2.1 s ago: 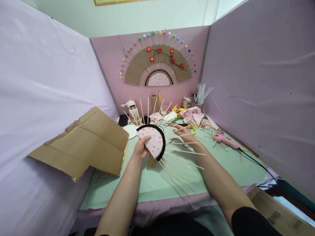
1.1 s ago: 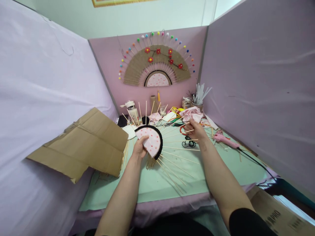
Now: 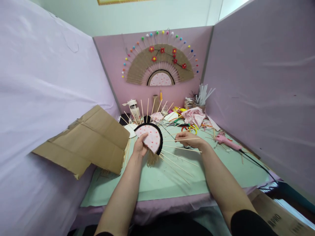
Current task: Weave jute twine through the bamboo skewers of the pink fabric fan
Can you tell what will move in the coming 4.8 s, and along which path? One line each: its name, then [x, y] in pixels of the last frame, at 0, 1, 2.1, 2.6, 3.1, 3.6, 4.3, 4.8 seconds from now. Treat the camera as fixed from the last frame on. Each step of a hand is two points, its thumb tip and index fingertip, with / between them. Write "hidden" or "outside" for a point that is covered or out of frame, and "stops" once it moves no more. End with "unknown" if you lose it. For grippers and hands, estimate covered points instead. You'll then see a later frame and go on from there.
black yarn: [175, 140] [181, 137] [185, 140] [191, 140] [192, 139] [171, 144] [170, 142] [185, 139]
right hand: [175, 140]/[176, 142] [181, 136]/[180, 136] [181, 130]/[182, 132] [193, 122]/[194, 120] [191, 125]/[191, 123] [172, 146]/[172, 149] [167, 141]/[164, 133] [182, 129]/[180, 132]

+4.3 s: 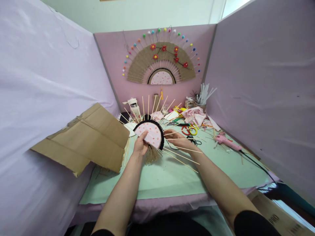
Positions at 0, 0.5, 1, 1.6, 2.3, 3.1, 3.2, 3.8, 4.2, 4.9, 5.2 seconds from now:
pink fabric fan with bamboo skewers: [150, 134] [149, 133] [149, 133] [148, 133] [148, 131] [156, 125] [161, 122] [154, 125] [152, 126] [150, 129] [150, 128]
black yarn: [170, 141] [185, 139] [192, 140] [192, 140] [192, 141] [190, 141] [190, 141] [191, 142] [181, 143] [177, 141] [180, 141]
left hand: [148, 131]/[147, 129] [146, 130]/[144, 128] [147, 131]/[146, 129] [146, 130]/[144, 128] [145, 130]/[144, 127] [151, 131]/[149, 128] [152, 133]/[148, 130] [163, 130]/[165, 129] [161, 128]/[166, 126] [160, 133]/[163, 129] [159, 133]/[163, 129]
right hand: [167, 141]/[164, 132] [182, 129]/[181, 131] [193, 121]/[195, 126] [193, 123]/[197, 132] [165, 147]/[166, 148] [169, 135]/[166, 132] [172, 132]/[169, 129] [165, 139]/[164, 133] [176, 137]/[173, 134] [176, 142]/[177, 145] [179, 141]/[179, 143]

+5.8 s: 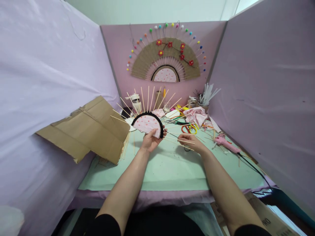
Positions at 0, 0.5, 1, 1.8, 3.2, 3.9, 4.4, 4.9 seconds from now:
black yarn: [180, 139] [191, 137] [191, 139] [189, 141] [188, 140] [190, 141] [180, 142] [180, 142]
right hand: [179, 139]/[180, 141] [195, 132]/[196, 133] [194, 138]/[197, 140] [173, 154]/[176, 157] [164, 147]/[159, 134] [167, 142]/[167, 146] [171, 135]/[171, 138] [172, 135]/[173, 137]

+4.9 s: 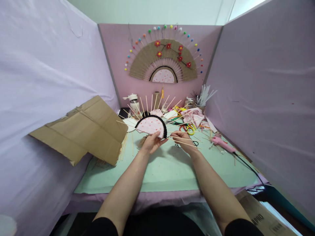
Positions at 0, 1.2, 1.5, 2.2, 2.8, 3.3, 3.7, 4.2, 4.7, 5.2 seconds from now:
pink fabric fan with bamboo skewers: [152, 125] [159, 129] [158, 128] [156, 127] [152, 126] [155, 127] [160, 130] [160, 130] [157, 128] [155, 127]
black yarn: [179, 142] [189, 139] [185, 139] [188, 140] [192, 139] [191, 140] [188, 141] [188, 141] [189, 140] [193, 139]
left hand: [160, 132]/[161, 129] [166, 136]/[167, 134] [165, 137]/[168, 135] [164, 135]/[166, 133] [160, 132]/[163, 129] [162, 134]/[165, 132] [166, 140]/[170, 134] [164, 139]/[169, 132] [162, 137]/[165, 128] [162, 136]/[164, 128]
right hand: [171, 135]/[172, 138] [193, 128]/[194, 129] [181, 119]/[182, 120] [189, 121]/[191, 124] [202, 125]/[203, 131] [199, 122]/[201, 124] [188, 121]/[189, 122] [190, 120]/[191, 122] [194, 120]/[195, 123] [205, 121]/[205, 124]

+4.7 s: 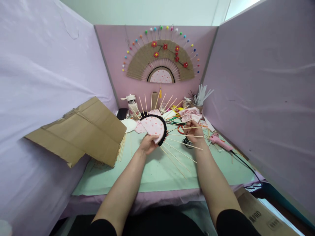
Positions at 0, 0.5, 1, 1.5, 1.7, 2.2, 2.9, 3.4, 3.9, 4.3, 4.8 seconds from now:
pink fabric fan with bamboo skewers: [155, 128] [153, 128] [159, 131] [159, 131] [159, 131] [161, 133] [161, 133] [155, 131] [157, 132] [161, 134] [160, 135]
black yarn: [187, 140] [190, 139] [187, 141] [183, 140] [184, 140] [183, 140] [184, 140] [186, 139] [189, 138] [184, 138] [180, 140]
left hand: [160, 137]/[163, 128] [159, 136]/[162, 128] [162, 141]/[166, 133] [162, 140]/[166, 132] [162, 141]/[166, 132] [161, 144]/[168, 133] [160, 144]/[169, 133] [156, 139]/[163, 128] [157, 142]/[165, 131] [158, 146]/[167, 133] [157, 142]/[164, 133]
right hand: [191, 120]/[192, 123] [201, 120]/[202, 123] [188, 120]/[189, 119] [185, 121]/[187, 120] [185, 121]/[186, 119] [185, 121]/[185, 120] [186, 120]/[186, 120] [193, 119]/[196, 125] [199, 118]/[202, 124] [186, 121]/[187, 120] [183, 121]/[186, 122]

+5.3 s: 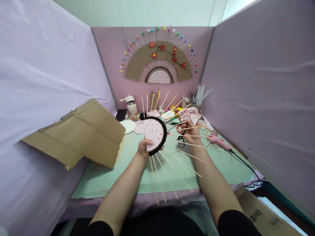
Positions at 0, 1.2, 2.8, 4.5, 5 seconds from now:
pink fabric fan with bamboo skewers: [155, 134] [155, 134] [157, 136] [159, 154] [154, 152]
black yarn: [181, 140] [194, 134] [178, 139] [181, 137] [173, 142]
left hand: [153, 143]/[162, 130] [152, 141]/[161, 132] [152, 142]/[163, 133] [162, 141]/[162, 141] [150, 140]/[153, 139]
right hand: [187, 120]/[188, 121] [208, 120]/[211, 120] [179, 125]/[180, 125] [161, 137]/[160, 138] [176, 128]/[173, 125]

